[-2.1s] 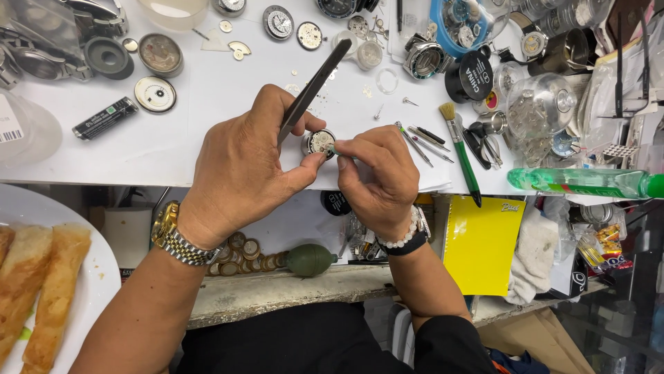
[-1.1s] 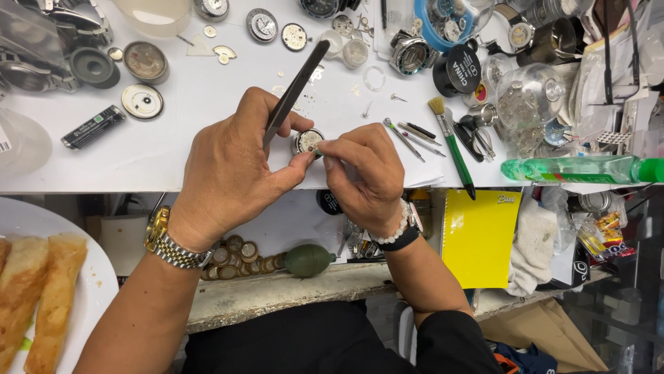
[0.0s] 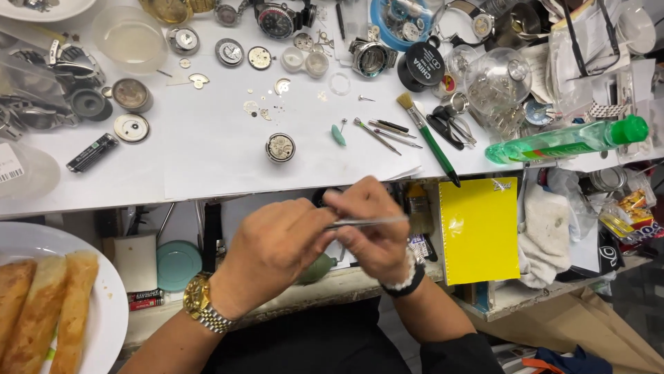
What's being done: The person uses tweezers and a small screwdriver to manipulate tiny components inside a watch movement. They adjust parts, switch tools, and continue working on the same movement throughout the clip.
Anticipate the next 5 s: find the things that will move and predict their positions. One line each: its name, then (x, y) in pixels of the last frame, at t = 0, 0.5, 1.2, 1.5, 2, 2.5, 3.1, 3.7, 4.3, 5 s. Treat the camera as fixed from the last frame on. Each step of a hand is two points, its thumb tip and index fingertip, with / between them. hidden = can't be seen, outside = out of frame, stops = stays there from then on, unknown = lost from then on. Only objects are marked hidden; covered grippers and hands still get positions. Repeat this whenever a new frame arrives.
metal tweezers: (363, 221) (514, 177) (430, 125) (413, 140) (373, 146) stops
thin black oiler tool: (393, 126) (393, 126) (393, 126) (393, 126) (389, 121) (355, 77) (308, 52) (319, 137) (305, 148) (309, 146)
left hand: (335, 231)/(333, 219) (307, 159)/(250, 95) (295, 156)/(258, 92) (294, 156)/(258, 94) (291, 157)/(255, 96) (286, 157)/(262, 141) (282, 157)/(256, 143) (282, 157)/(258, 141) stops
right hand: (346, 229)/(340, 192) (476, 168)/(457, 174) (423, 151)/(424, 140) (405, 155)/(405, 142) (397, 128)/(401, 122) (354, 84)/(352, 71) (302, 55)/(296, 49) (323, 142)/(324, 130) (314, 155)/(315, 145) (320, 154)/(321, 144)

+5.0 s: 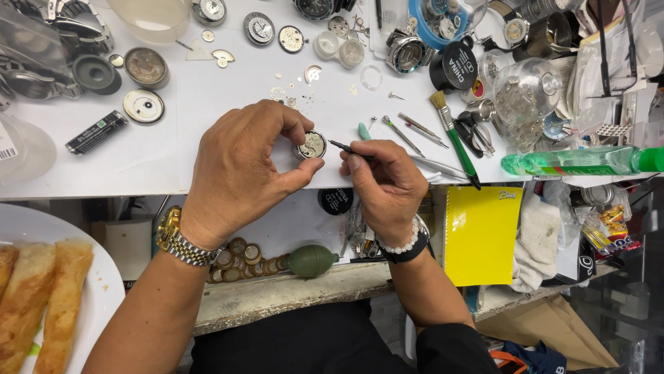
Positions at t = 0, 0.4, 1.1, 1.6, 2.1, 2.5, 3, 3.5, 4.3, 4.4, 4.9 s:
metal tweezers: (439, 166) (439, 166) (449, 163) (464, 172) (363, 133) (357, 135) (343, 120) (343, 120) (510, 174) (507, 157) (434, 176)
thin black oiler tool: (350, 150) (402, 131) (408, 137) stops
small green-banded screwdriver: (403, 136) (403, 136) (403, 136) (403, 136) (403, 136) (403, 136) (403, 136) (403, 136) (403, 136) (403, 136) (411, 124)
left hand: (318, 158)/(296, 136) (323, 157)/(300, 131) (321, 159)/(303, 132) (322, 168)/(271, 93) (207, 118)/(206, 78) (202, 116)/(205, 77) (205, 115)/(203, 77) (230, 115)/(218, 83) (319, 162)/(315, 115) (321, 162)/(314, 115) (326, 167)/(314, 115)
right hand: (354, 156)/(357, 146) (414, 144)/(419, 143) (444, 162)/(447, 155) (412, 157)/(423, 142) (340, 137)/(348, 117) (337, 137)/(341, 120) (323, 124)/(328, 104) (327, 123)/(329, 106) (495, 168)/(525, 145) (472, 161)/(498, 148) (421, 136)/(421, 126)

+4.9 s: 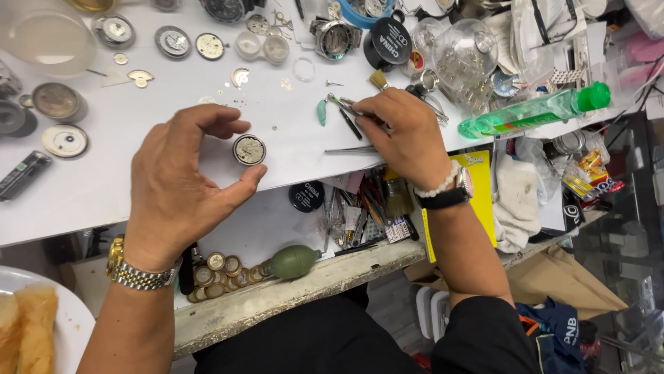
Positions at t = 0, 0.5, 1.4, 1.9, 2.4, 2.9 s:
small green-banded screwdriver: (350, 108) (323, 119) (274, 138) (268, 143) (257, 143) (252, 145)
left hand: (261, 166)/(230, 116) (265, 172)/(223, 112) (249, 164)/(218, 117) stops
right hand: (361, 117)/(358, 108) (302, 125)/(309, 104) (264, 148)/(277, 105) (262, 149)/(263, 117) (259, 140)/(252, 117) (253, 138)/(249, 119)

